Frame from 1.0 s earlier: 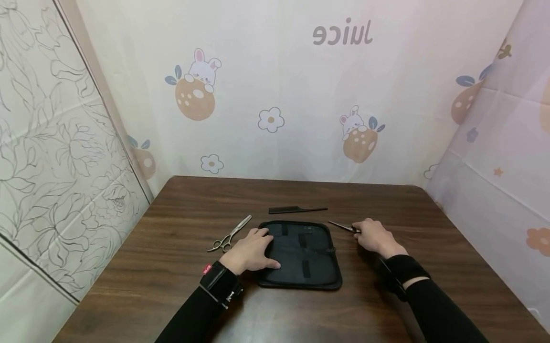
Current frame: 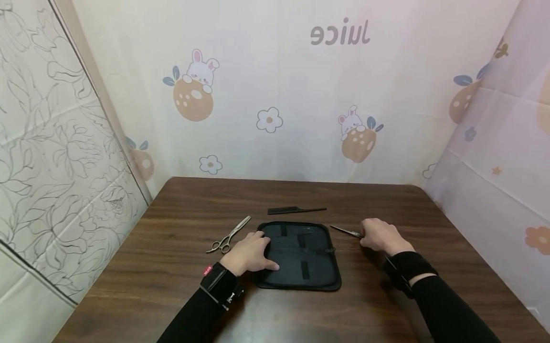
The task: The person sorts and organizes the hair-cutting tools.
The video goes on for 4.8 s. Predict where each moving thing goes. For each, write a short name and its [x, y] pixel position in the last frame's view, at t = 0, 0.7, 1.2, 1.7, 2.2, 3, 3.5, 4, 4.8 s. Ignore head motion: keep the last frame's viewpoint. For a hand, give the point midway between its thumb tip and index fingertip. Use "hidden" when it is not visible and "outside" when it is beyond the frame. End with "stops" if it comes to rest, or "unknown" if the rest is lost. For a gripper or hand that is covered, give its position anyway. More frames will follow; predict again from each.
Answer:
silver hair-cutting scissors: [358, 234] [355, 236] [350, 235] [341, 232] [335, 230] [322, 227] [316, 229] [309, 228] [299, 227]
left hand: [283, 256] [282, 256] [281, 255] [281, 256] [282, 255] [281, 254] [281, 252] [293, 240] [304, 226]
right hand: [374, 241] [371, 243] [365, 243] [355, 239] [348, 237] [337, 235] [331, 236] [323, 236] [314, 237]

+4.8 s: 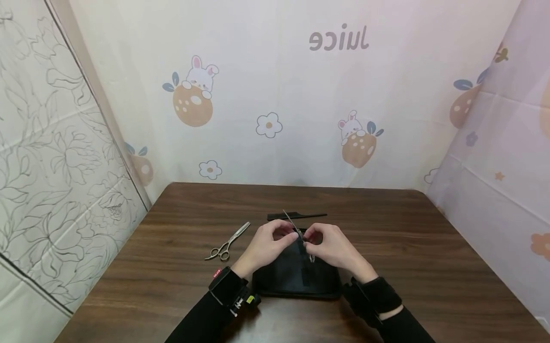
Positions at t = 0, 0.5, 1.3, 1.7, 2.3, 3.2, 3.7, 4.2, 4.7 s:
silver hair-cutting scissors: [299, 233] [297, 234] [295, 235] [295, 233] [292, 232] [280, 226] [277, 226] [275, 224] [270, 224]
left hand: [304, 232] [304, 229] [305, 230] [305, 228] [304, 225] [292, 218] [288, 218] [287, 218] [282, 218]
right hand: [314, 244] [309, 244] [305, 244] [306, 243] [305, 244] [320, 265] [324, 274] stops

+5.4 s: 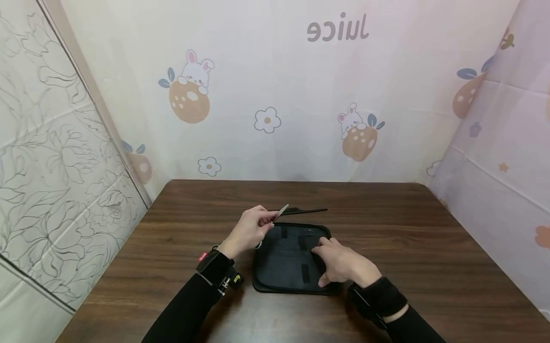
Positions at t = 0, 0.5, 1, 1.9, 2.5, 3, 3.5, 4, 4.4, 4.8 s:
left hand: [284, 220] [275, 221] [274, 226] [269, 233] [268, 236] [270, 236] [271, 237] [275, 236] stops

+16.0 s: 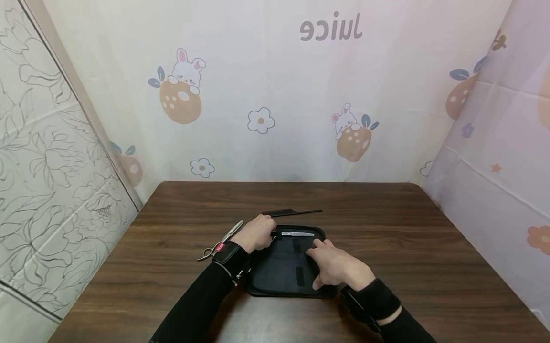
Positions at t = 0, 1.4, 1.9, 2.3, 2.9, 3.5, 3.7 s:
left hand: [279, 238] [278, 235] [278, 237] [274, 233] [252, 221] [237, 232] [232, 240]

